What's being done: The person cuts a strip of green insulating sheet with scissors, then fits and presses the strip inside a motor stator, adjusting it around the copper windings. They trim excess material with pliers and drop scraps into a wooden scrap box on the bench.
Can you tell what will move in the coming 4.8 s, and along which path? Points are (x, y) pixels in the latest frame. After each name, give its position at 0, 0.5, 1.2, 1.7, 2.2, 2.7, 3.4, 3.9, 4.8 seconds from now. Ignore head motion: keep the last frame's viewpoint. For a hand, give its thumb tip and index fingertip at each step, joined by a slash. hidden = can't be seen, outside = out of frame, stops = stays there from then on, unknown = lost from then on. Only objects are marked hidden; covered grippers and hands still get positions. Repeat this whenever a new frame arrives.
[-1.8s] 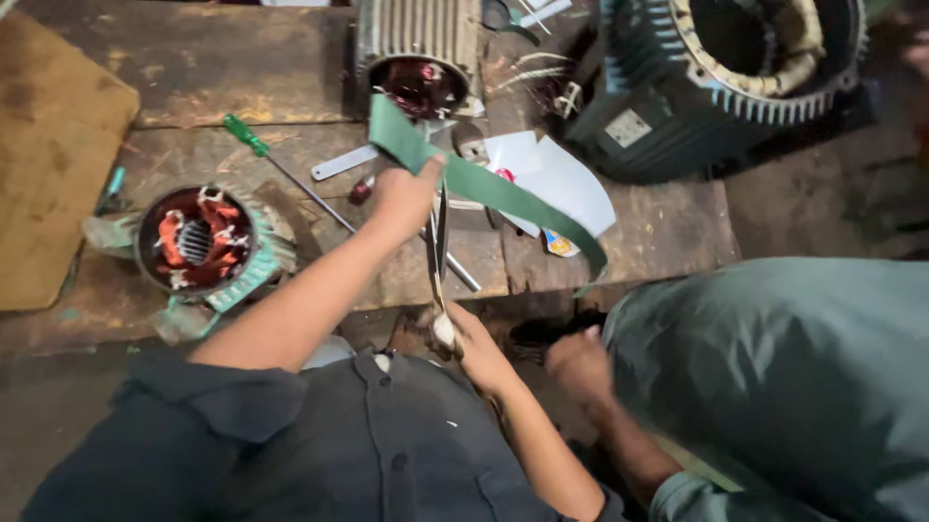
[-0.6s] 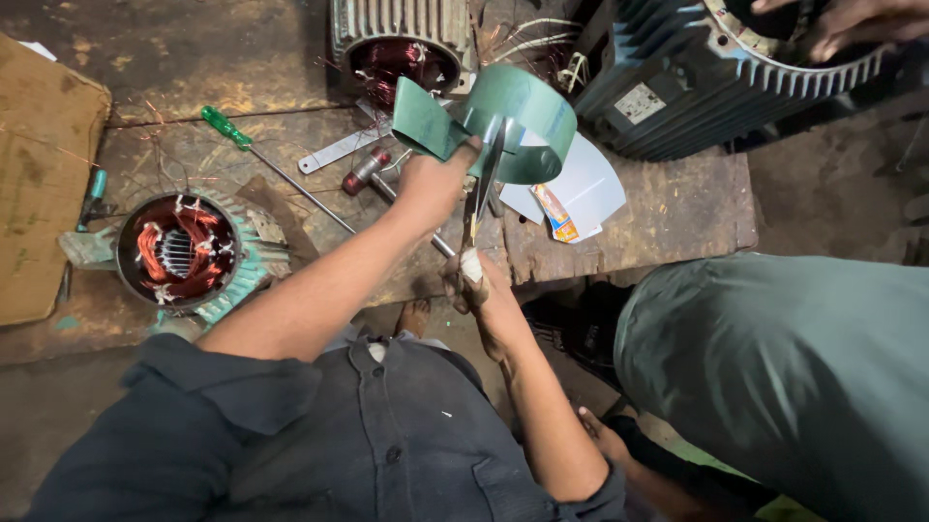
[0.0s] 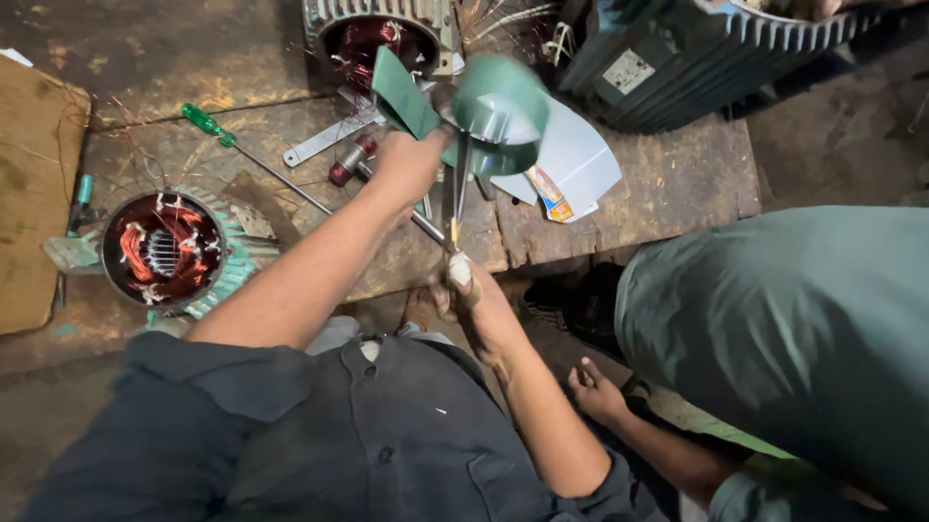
brass-handled scissors: (456, 218) (458, 216) (469, 175) (487, 181) (527, 187) (517, 211) (571, 184) (547, 166) (519, 189)
green insulating strip: (402, 96) (414, 108) (434, 90) (431, 80) (450, 184) (439, 237) (454, 192) (433, 189) (382, 203)
curled green insulating sheet: (501, 113) (493, 121) (500, 134) (543, 153) (571, 134) (503, 142) stops
left hand: (458, 114)/(449, 139) (469, 122)/(456, 144) (487, 122)/(468, 145) (483, 117)/(458, 131) (469, 237)/(449, 243) (441, 293)/(439, 302) (399, 204)/(397, 196) (367, 209)/(376, 199) (429, 205)/(435, 191)
right hand: (459, 272)/(436, 280) (457, 260)/(437, 269) (461, 184)/(444, 201) (498, 152)/(462, 185) (544, 180)/(498, 208) (504, 259)/(497, 270) (505, 215)/(514, 202) (496, 205)/(501, 199) (456, 228)/(461, 216)

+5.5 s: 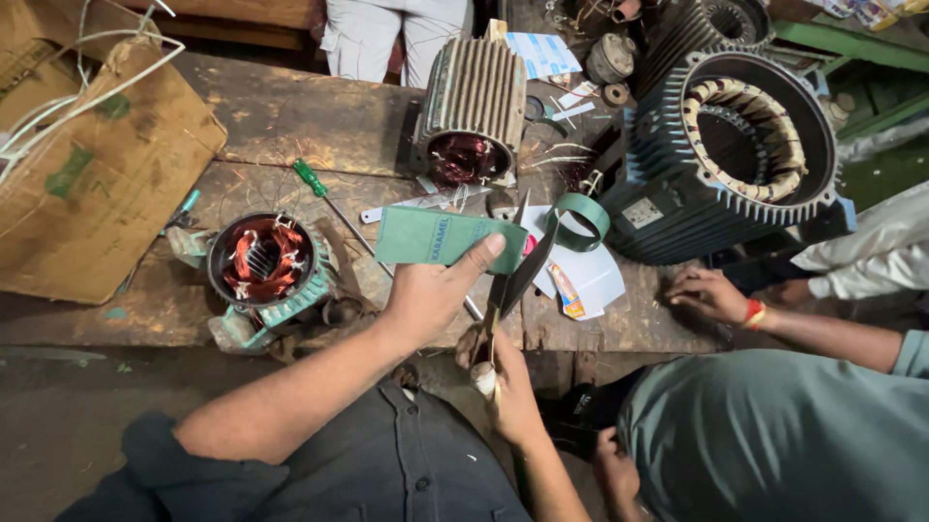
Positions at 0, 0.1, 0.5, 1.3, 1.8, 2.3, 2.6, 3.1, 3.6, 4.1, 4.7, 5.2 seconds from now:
brass-handled scissors: (496, 307) (495, 308) (496, 308) (559, 305) (590, 279) (517, 300) (523, 299) (518, 301) (481, 326) (477, 325) (493, 311) (510, 306)
green insulating strip: (449, 239) (446, 238) (445, 255) (461, 275) (483, 338) (482, 277) (478, 277) (473, 276) (484, 209) (487, 209) (495, 244) (501, 284)
left hand: (494, 242)/(488, 239) (494, 242)/(488, 238) (490, 258)/(486, 258) (496, 289)/(496, 301) (472, 350)/(477, 328) (477, 269)/(467, 280) (474, 264)/(466, 279) (462, 265)/(455, 281) (473, 201)/(454, 220) (477, 201)/(458, 221) (487, 225)/(473, 243) (497, 267)/(484, 275)
right hand: (476, 361)/(465, 349) (470, 362)/(469, 358) (465, 362)/(471, 370) (497, 330)/(504, 337) (533, 307)/(535, 300) (467, 337)/(469, 330) (471, 336)/(472, 328) (465, 336)/(467, 330) (462, 389)/(453, 379) (443, 381)/(456, 374) (464, 370)/(466, 372) (477, 357)/(471, 359)

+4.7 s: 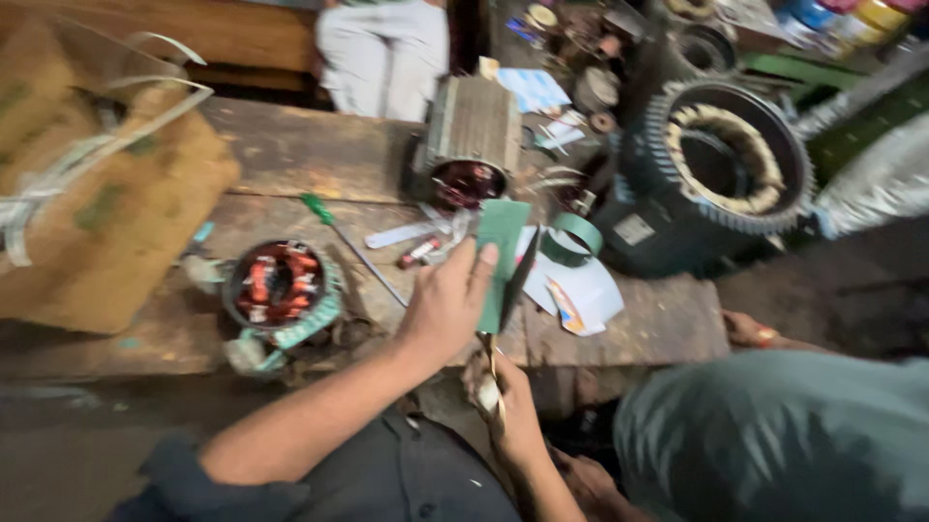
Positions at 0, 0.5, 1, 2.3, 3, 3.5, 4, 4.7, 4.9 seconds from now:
brass-handled scissors: (496, 326) (513, 321) (498, 339) (423, 363) (404, 383) (431, 372) (421, 373) (490, 378) (524, 315)
green insulating strip: (498, 261) (504, 299) (487, 315) (396, 355) (373, 353) (378, 332) (380, 339) (402, 337) (407, 351)
left hand: (490, 244)/(477, 261) (500, 283)/(488, 291) (489, 300)/(478, 308) (413, 312)/(417, 329) (389, 310)/(400, 324) (391, 296)/(405, 301) (402, 306)/(410, 299) (426, 334)/(434, 330) (427, 402)/(433, 399)
right hand: (473, 383)/(473, 387) (483, 372)/(477, 375) (475, 381)/(473, 381) (389, 412)/(385, 403) (367, 426)/(382, 431) (386, 425)/(407, 436) (376, 430)/(409, 429) (463, 432)/(468, 412) (477, 399)/(472, 381)

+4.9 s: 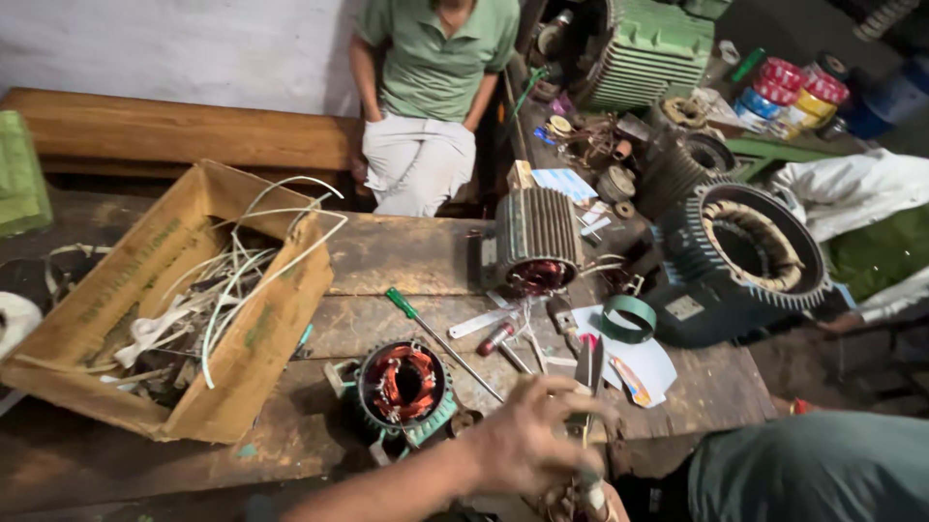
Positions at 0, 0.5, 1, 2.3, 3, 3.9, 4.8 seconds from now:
brass-handled scissors: (592, 391) (589, 421) (544, 459) (576, 466) (571, 386) (562, 384) (562, 384)
green insulating strip: (532, 436) (532, 464) (510, 449) (518, 446) (529, 442) (366, 444) (366, 409)
green insulating strip: hidden hidden hidden hidden hidden (470, 383) (451, 409)
left hand: (576, 482)/(584, 479) (551, 410)/(541, 408) (539, 394)/(536, 389) (566, 420)/(568, 414) (545, 449)/(543, 432) (363, 453)/(379, 416) (388, 402)/(383, 377)
right hand: (562, 478)/(550, 460) (548, 479)/(543, 471) (515, 511)/(535, 494) (586, 518)/(587, 502) (583, 391)/(572, 370) (501, 410)/(489, 389) (481, 421)/(472, 408)

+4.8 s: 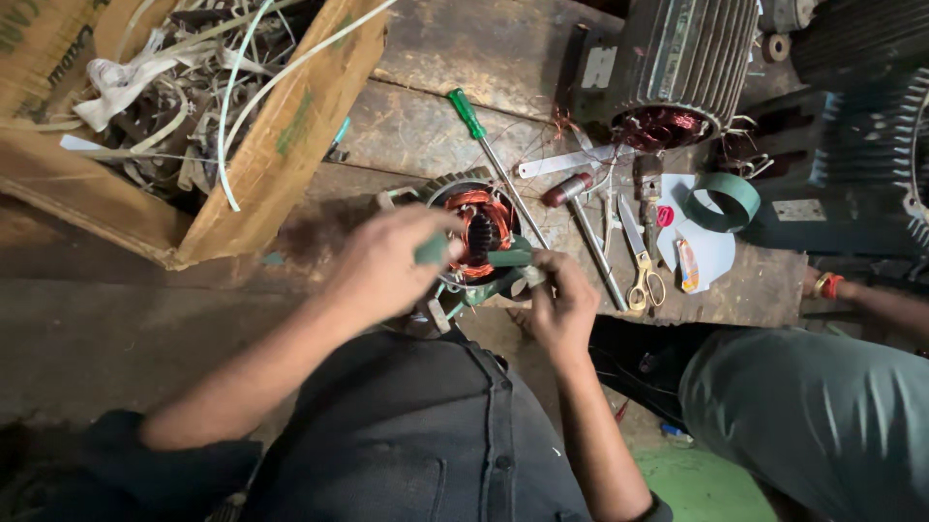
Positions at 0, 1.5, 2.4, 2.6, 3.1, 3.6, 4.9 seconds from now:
green insulating strip: (431, 249) (426, 274) (427, 257) (427, 259) (427, 262) (408, 235) (560, 319)
green insulating strip: (511, 257) (484, 274) (503, 258) (498, 275) (502, 271) hidden hidden
left hand: (459, 247)/(457, 215) (429, 261)/(444, 250) (441, 254)/(430, 236) (418, 258)/(437, 245) (431, 256)/(437, 238) (448, 256)/(432, 246) (481, 223)/(444, 156)
right hand: (541, 278)/(537, 263) (504, 279)/(489, 264) (508, 267)/(508, 251) (521, 280)/(500, 259) (521, 271)/(509, 252) (493, 263)/(499, 246) (570, 301)/(567, 288)

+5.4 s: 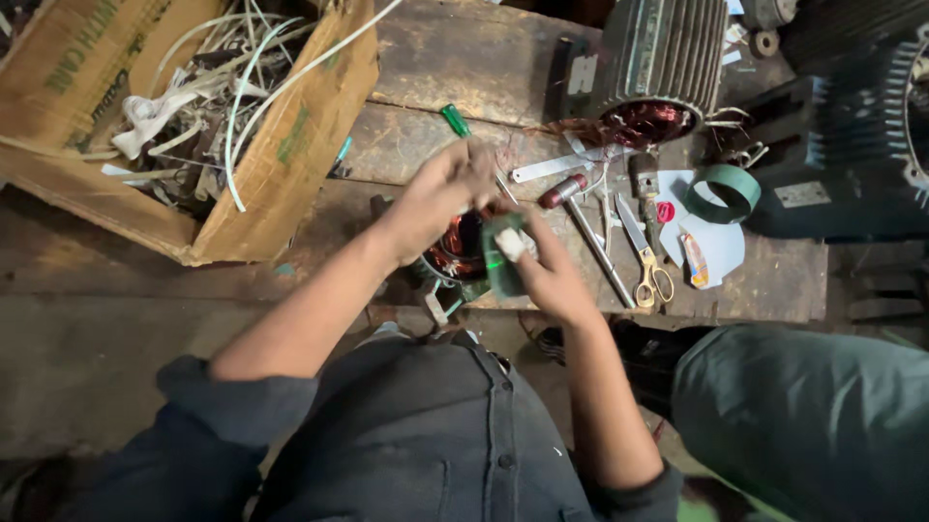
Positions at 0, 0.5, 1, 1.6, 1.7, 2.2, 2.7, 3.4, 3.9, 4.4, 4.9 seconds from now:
green insulating strip: (502, 254) (520, 236) (598, 238) (580, 234) (537, 227) (501, 217) (469, 190) (491, 201) (495, 206) hidden hidden
left hand: (480, 160)/(486, 174) (489, 180)/(488, 171) (462, 267)/(459, 240) (489, 351)/(504, 332) (445, 333)/(495, 303) (451, 204)/(454, 192) (451, 198)/(436, 192) (443, 201)/(424, 202) (444, 201)/(426, 203) (465, 211)/(449, 210) (470, 209)/(452, 207)
right hand: (512, 245)/(503, 211) (530, 211)/(520, 178) (629, 210)/(614, 199) (596, 225)/(604, 206) (553, 223)/(557, 207) (504, 214)/(494, 199) (480, 198)/(472, 186) (486, 206)/(478, 191) (494, 209)/(484, 193) (521, 219)/(527, 210) (515, 226)/(520, 219)

